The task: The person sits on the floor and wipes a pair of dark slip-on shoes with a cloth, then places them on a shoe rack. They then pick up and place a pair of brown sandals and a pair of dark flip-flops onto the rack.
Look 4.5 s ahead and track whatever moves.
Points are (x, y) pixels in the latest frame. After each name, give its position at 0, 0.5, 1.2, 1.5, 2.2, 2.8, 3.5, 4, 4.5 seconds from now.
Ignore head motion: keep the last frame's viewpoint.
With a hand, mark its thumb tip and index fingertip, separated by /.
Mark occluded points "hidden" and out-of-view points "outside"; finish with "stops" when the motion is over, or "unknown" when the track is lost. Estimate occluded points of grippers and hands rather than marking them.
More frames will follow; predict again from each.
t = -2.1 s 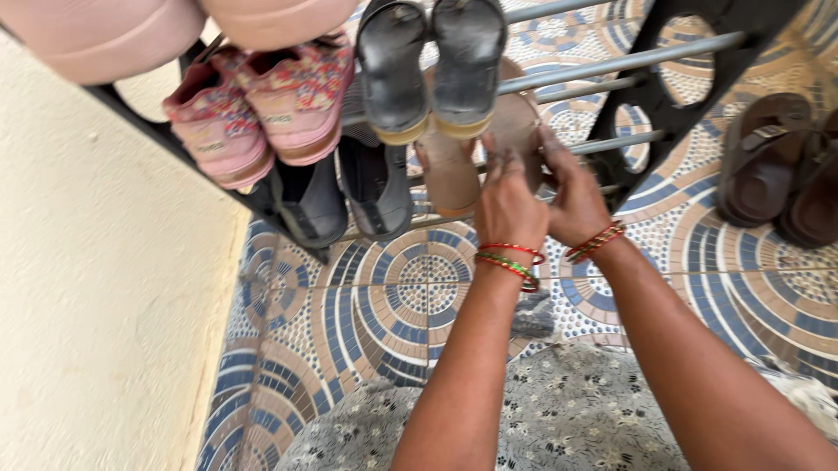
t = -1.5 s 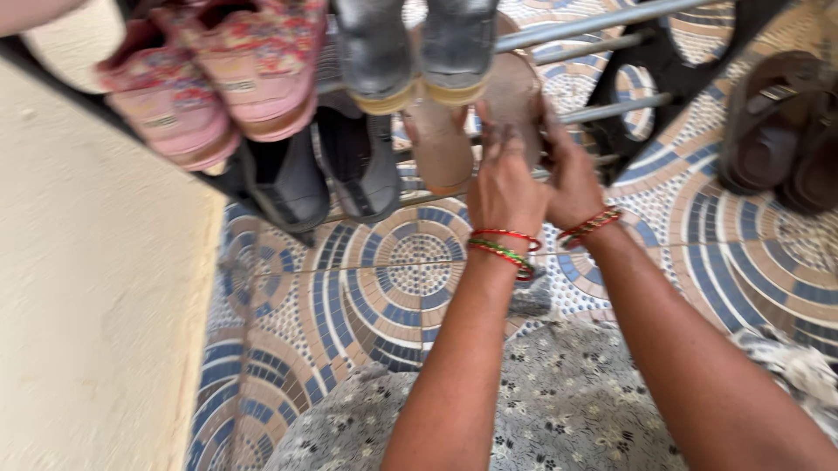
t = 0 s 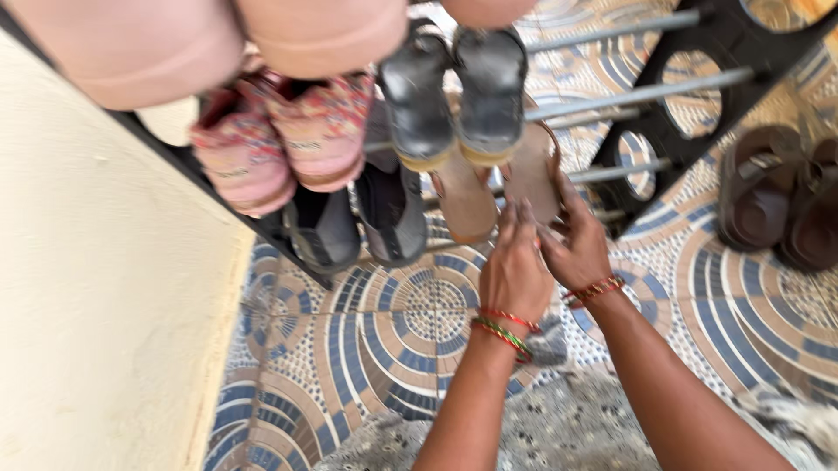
dark brown buckled flip-flop: (758, 186) (758, 186) (758, 186) (758, 186) (758, 186) (749, 176) (706, 240) (676, 292) (670, 307)
left hand: (533, 242)/(523, 202) (536, 263)/(523, 220) (555, 266)/(541, 218) (620, 273)/(617, 217) (716, 310)/(708, 255) (677, 309)/(670, 257) (656, 327)/(641, 271) (632, 352)/(624, 302) (627, 337)/(613, 306)
right hand: (536, 226)/(561, 170) (534, 234)/(571, 181) (549, 238)/(575, 189) (598, 245)/(612, 207) (702, 230)/(715, 217) (702, 196)/(708, 205) (659, 271)/(668, 277) (683, 313)/(715, 320) (695, 302)/(699, 295)

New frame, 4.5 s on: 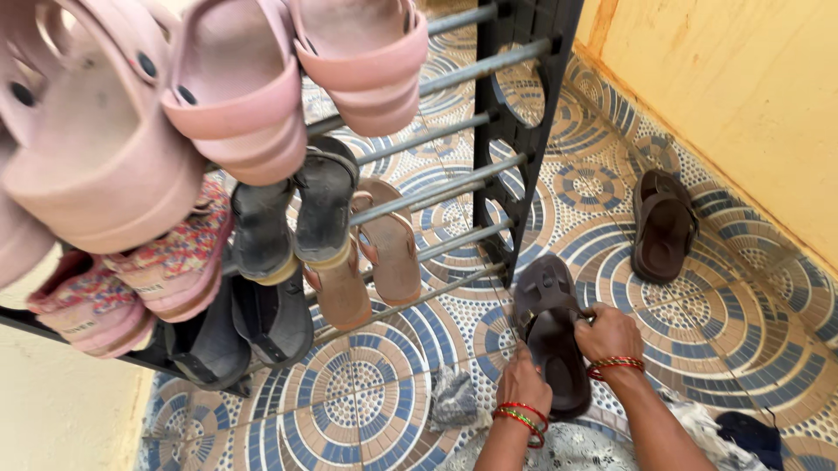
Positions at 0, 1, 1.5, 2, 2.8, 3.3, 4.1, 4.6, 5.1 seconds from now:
dark brown buckled flip-flop: (551, 334) (537, 317) (417, 202) (412, 181) stops
black sandal with beige sole: (264, 229) (264, 229) (264, 229) (264, 229) (264, 229) (264, 224) (268, 269) (341, 352) (411, 334)
black sandal with beige sole: (325, 201) (325, 201) (325, 201) (325, 201) (325, 201) (328, 210) (343, 254) (450, 328) (500, 248)
left hand: (533, 367)/(519, 339) (539, 360)/(472, 307) (432, 229)/(381, 195) (416, 216)/(377, 178) (355, 246)/(340, 191) (312, 260)/(298, 235) (316, 329)/(303, 299) (339, 423)/(331, 391) (416, 402)/(410, 368)
right hand: (582, 320)/(586, 313) (593, 266)/(598, 250) (466, 152)/(474, 140) (443, 121)/(451, 112) (406, 224)/(417, 184) (325, 233)/(359, 202) (359, 303)/(379, 247) (504, 380)/(486, 332) (528, 286)/(531, 264)

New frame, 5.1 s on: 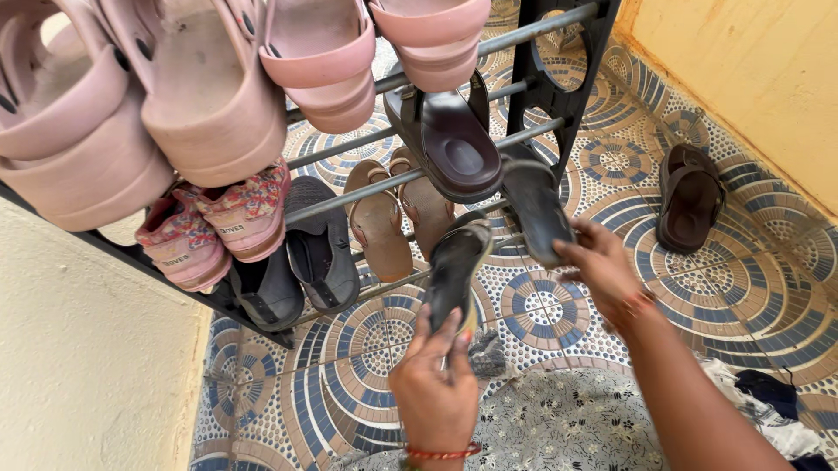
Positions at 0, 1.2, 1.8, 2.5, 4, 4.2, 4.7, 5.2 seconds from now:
dark brown buckled flip-flop: (448, 137) (448, 137) (448, 137) (448, 137) (448, 137) (448, 137) (469, 130) (449, 132)
dark brown buckled flip-flop: (689, 198) (689, 198) (689, 198) (689, 198) (625, 267) (645, 285) (647, 271) (573, 166)
black sandal with beige sole: (454, 277) (498, 207) (504, 206) (508, 194) stops
black sandal with beige sole: (534, 209) (541, 172) stops
left hand: (460, 336)/(454, 307) (510, 238)/(505, 214) (513, 247)/(500, 213) (620, 263)/(620, 226) (610, 276)/(587, 257) (621, 280)/(596, 261) (536, 176)/(469, 134) (503, 171)/(444, 132)
right hand: (561, 245)/(563, 226) (520, 210)/(507, 216) (519, 232)/(509, 230) (630, 225)/(653, 210) (664, 270)/(666, 256) (688, 277)/(693, 262) (716, 232)/(721, 204) (644, 131)/(650, 102)

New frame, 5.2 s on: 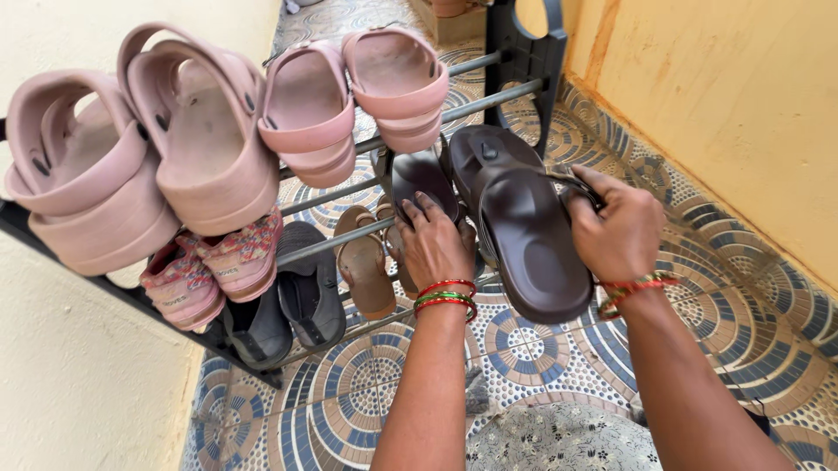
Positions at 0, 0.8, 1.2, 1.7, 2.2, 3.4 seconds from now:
dark brown buckled flip-flop: (422, 190) (422, 185) (407, 189) (400, 204) (397, 202) (421, 262)
dark brown buckled flip-flop: (521, 222) (500, 174) (493, 173) (468, 186) (463, 185) (499, 243)
left hand: (467, 225)/(414, 193) (465, 230)/(402, 198) (452, 230)/(388, 207) (447, 238)/(388, 215) (442, 243)/(397, 222) (451, 320)/(406, 292)
right hand: (577, 193)/(580, 169) (543, 153)/(536, 137) (520, 149)/(519, 141) (486, 172)/(500, 143) (487, 192)/(481, 173) (472, 285)/(509, 243)

